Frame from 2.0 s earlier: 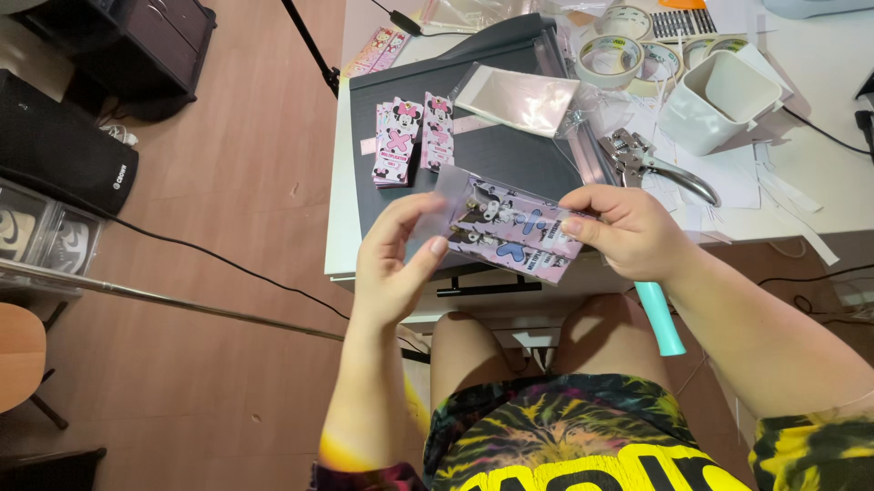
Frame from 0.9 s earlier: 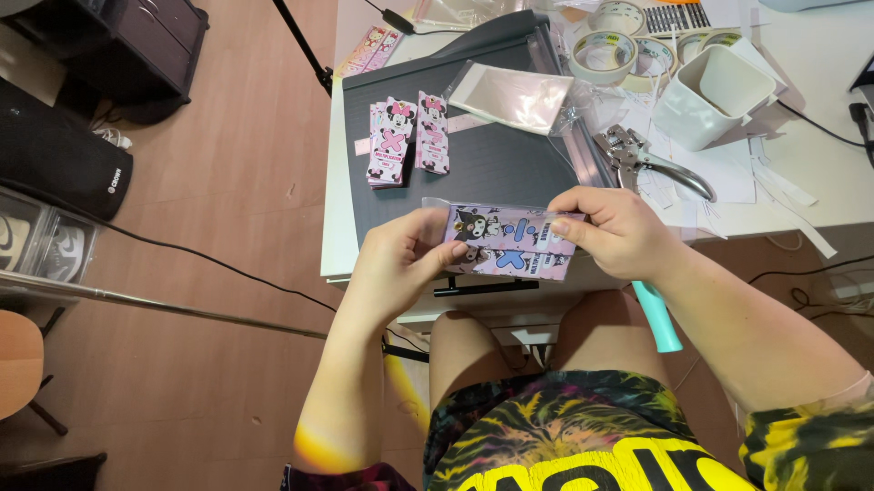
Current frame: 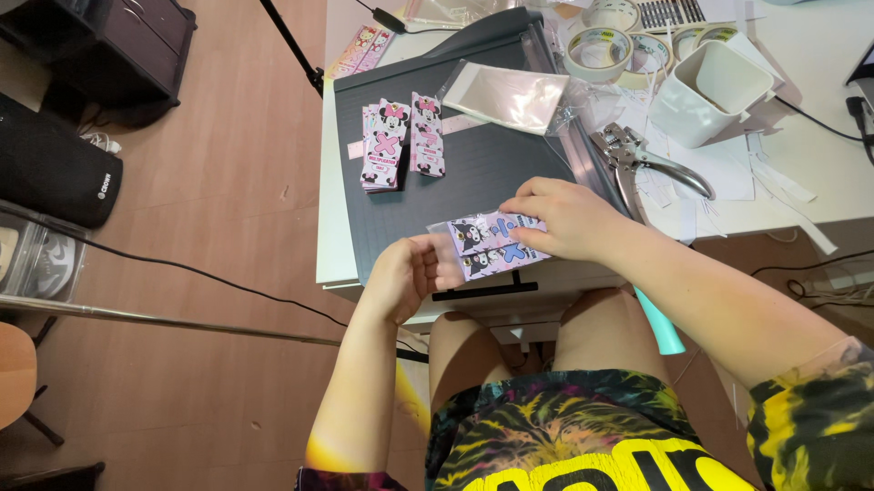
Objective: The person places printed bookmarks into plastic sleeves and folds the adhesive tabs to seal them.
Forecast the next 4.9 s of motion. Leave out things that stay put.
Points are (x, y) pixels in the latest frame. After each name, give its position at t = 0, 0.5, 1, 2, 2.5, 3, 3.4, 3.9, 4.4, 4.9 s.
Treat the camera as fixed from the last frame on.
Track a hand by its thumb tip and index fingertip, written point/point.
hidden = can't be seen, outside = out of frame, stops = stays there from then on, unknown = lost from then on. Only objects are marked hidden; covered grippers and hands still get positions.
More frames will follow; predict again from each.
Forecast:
clear plastic sleeve with two purple Kuromi bookmarks: (496, 243) (494, 249) (500, 246) (502, 250) (507, 258) (511, 224) (502, 225) (493, 224) (538, 216) (537, 242)
left hand: (435, 248)/(462, 243) (477, 270)/(468, 265) (468, 267)/(461, 263) (464, 261)/(459, 256) (468, 257)/(465, 251) (461, 253)/(462, 231) (464, 245)/(454, 233) (451, 248)/(446, 245) (498, 299)/(512, 284) (512, 246)/(495, 229)
right hand: (513, 232)/(508, 209) (513, 234)/(510, 218) (514, 251)/(506, 207) (525, 239)/(508, 211) (518, 240)/(501, 220) (521, 185)/(509, 180) (515, 189)/(501, 184) (529, 216)/(511, 181) (582, 177)/(570, 196) (538, 201)/(526, 173)

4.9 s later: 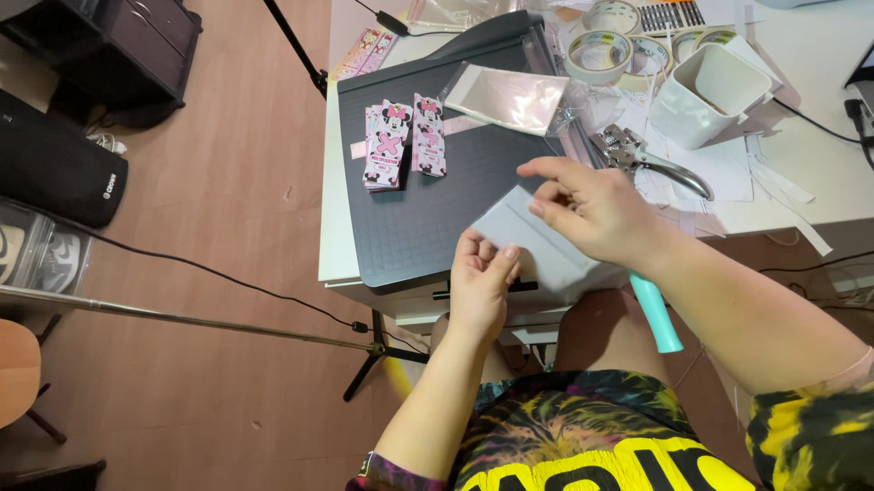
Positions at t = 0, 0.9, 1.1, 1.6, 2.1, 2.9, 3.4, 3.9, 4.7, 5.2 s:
clear plastic sleeve with two purple Kuromi bookmarks: (535, 243) (553, 252) (533, 237) (520, 211) (521, 230) (520, 234) (541, 245) (536, 246) (536, 237) (545, 235)
left hand: (512, 247)/(495, 230) (519, 253)/(504, 234) (502, 250)/(487, 234) (492, 250)/(486, 236) (494, 263)/(484, 247) (498, 267)/(488, 251) (498, 270)/(489, 248) (487, 255)/(488, 244) (494, 259)/(494, 246) (503, 262)/(503, 250)
right hand: (537, 202)/(525, 174) (522, 218)/(497, 203) (543, 217)/(526, 209) (542, 260)/(542, 253) (567, 189)/(569, 183) (545, 204)/(544, 178) (585, 196)/(580, 186) (562, 207)/(571, 199) (568, 190)/(576, 199) (593, 187)/(589, 198)

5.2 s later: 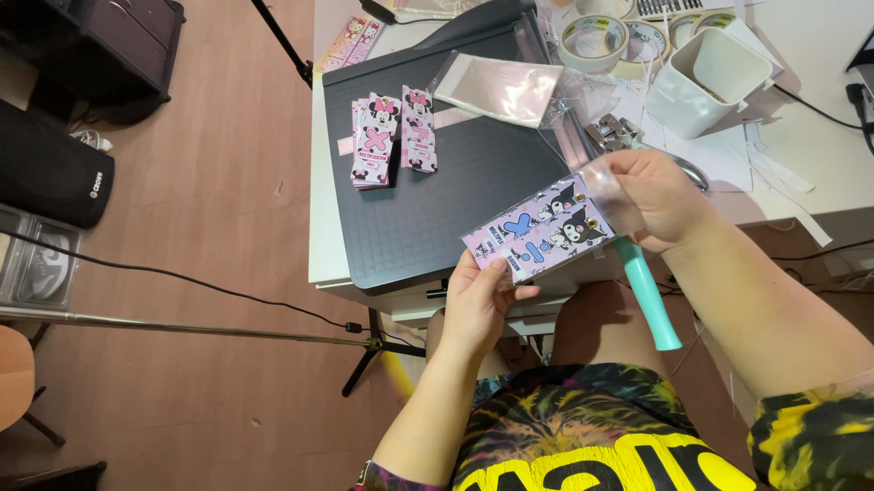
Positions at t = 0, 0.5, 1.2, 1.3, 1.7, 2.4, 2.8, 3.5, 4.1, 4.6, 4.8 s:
clear plastic sleeve with two purple Kuromi bookmarks: (541, 229) (543, 224) (534, 229) (537, 232) (546, 247) (541, 247) (550, 248) (538, 247) (532, 255) stops
left hand: (498, 258)/(498, 245) (508, 256)/(502, 243) (476, 242)/(489, 233) (476, 243)/(492, 235) (488, 246)/(509, 237) (467, 247)/(488, 239) (474, 250)/(496, 243) (496, 257)/(495, 248) (492, 257)/(489, 249) (497, 258)/(496, 249) (499, 257)/(498, 247)
right hand: (589, 180)/(585, 191) (583, 166)/(587, 159) (581, 212)/(564, 195) (584, 210)/(562, 202) (596, 232)/(564, 235) (587, 218)/(560, 224) (580, 201)/(580, 200) (577, 197)/(576, 200) (564, 227)/(555, 212) (560, 230)/(556, 221) (555, 218)/(556, 214)

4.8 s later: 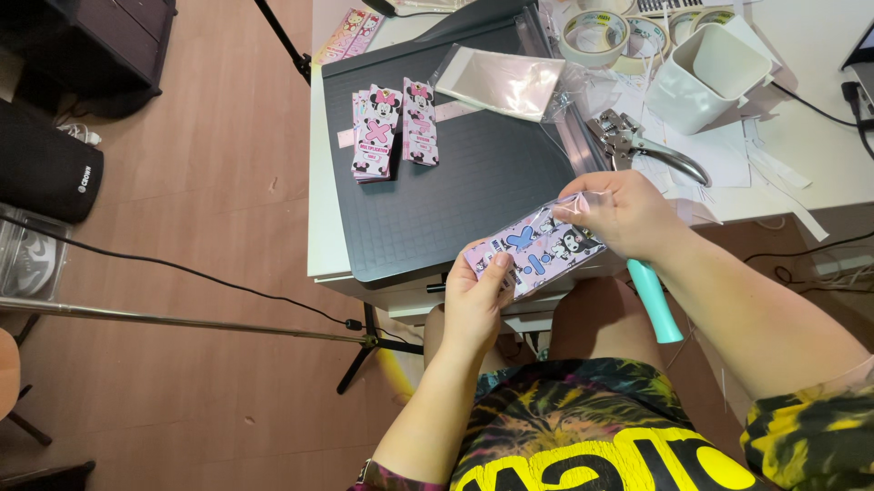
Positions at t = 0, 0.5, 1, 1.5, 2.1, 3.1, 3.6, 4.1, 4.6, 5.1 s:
clear plastic sleeve with two purple Kuromi bookmarks: (537, 248) (537, 250) (533, 244) (527, 245) (524, 243) (518, 246) (517, 243) (506, 235) (504, 228) (514, 192)
left hand: (502, 251)/(500, 241) (507, 253)/(507, 248) (497, 248)/(501, 243) (490, 243)/(493, 241) (486, 243)/(486, 242) (484, 242)/(488, 243) (483, 240)/(487, 240) (472, 238)/(475, 236) (467, 240)/(471, 235) (452, 220)/(437, 189)
right hand: (558, 212)/(559, 207) (550, 225)/(551, 214) (543, 219)/(538, 227) (549, 216)/(543, 221) (557, 213)/(552, 221) (559, 209)/(561, 221) (559, 206)/(551, 207) (553, 202)/(551, 203) (545, 188)/(544, 185) (555, 148)/(550, 146)

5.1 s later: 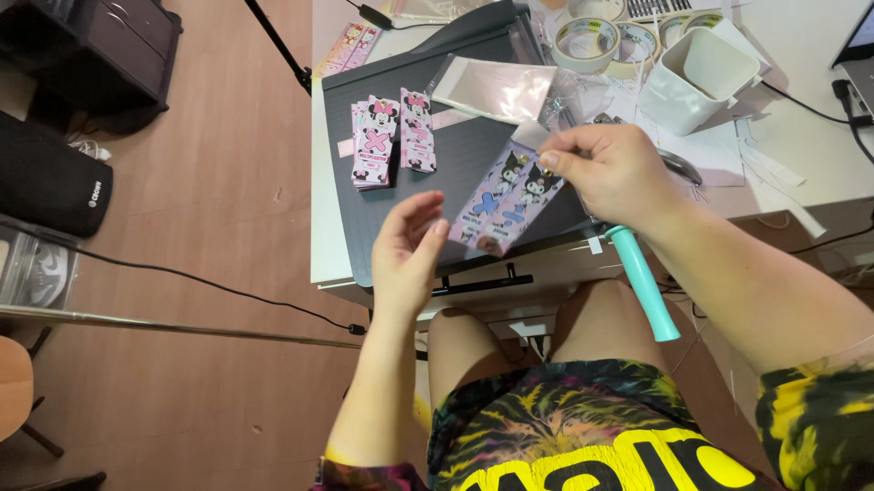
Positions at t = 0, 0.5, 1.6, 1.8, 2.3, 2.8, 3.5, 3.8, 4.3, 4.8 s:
clear plastic sleeve with two purple Kuromi bookmarks: (508, 195) (500, 220) (503, 255) (503, 252) (502, 236) (504, 216) (509, 208) (513, 222) (508, 241) (515, 248)
left hand: (448, 224)/(434, 193) (503, 234)/(508, 181) (483, 212)/(505, 195) (483, 222)/(500, 203) (476, 203)/(487, 191) (480, 198)/(490, 176) (490, 198)/(491, 177) (479, 188)/(461, 166) (484, 205)/(488, 183) (487, 206)/(500, 194)
right hand: (546, 152)/(542, 149) (521, 167)/(514, 164) (517, 187)/(508, 186) (515, 192)/(508, 188) (518, 188)/(511, 158) (498, 198)/(512, 129) (501, 197)/(512, 129) (518, 175)/(514, 150) (509, 190)/(507, 181) (511, 193)/(510, 186)

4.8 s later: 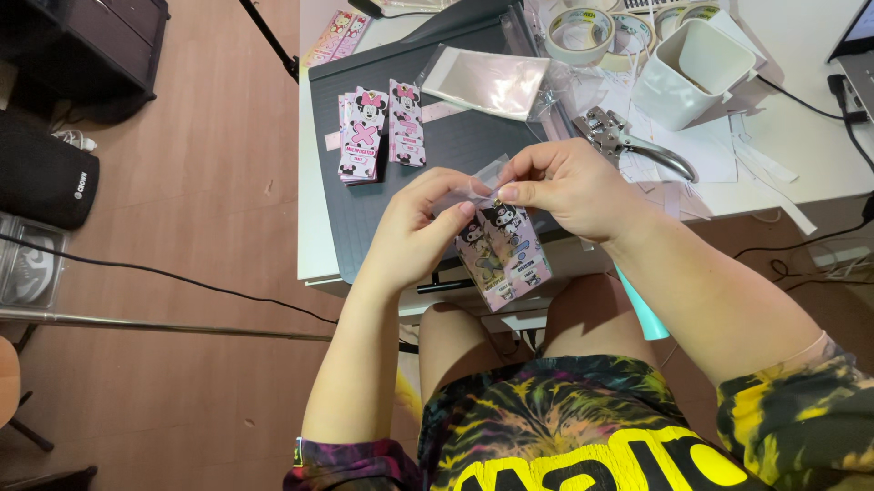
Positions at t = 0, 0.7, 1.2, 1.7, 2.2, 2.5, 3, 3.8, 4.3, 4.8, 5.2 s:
clear plastic sleeve with two purple Kuromi bookmarks: (501, 247) (502, 254) (488, 179) (463, 192) (464, 197) (464, 198) (467, 199) (472, 193) (471, 221) (468, 216) (448, 174)
left hand: (473, 204)/(486, 191) (474, 210)/(477, 202) (471, 160)/(476, 160) (490, 242)/(491, 241) (489, 255)/(488, 252) (497, 267)/(484, 262) (478, 260)/(481, 254) (413, 189)/(402, 198) (420, 214)/(409, 213) (419, 215)/(415, 203) (408, 178)/(410, 171)
right hand: (498, 190)/(497, 183) (488, 206)/(483, 179) (496, 154)/(484, 143) (502, 239)/(500, 233) (505, 249)/(506, 243) (509, 250)/(505, 242) (513, 270)/(500, 239) (525, 203)/(523, 164) (515, 237)/(517, 205) (522, 230)/(503, 188) (501, 196)/(499, 141)

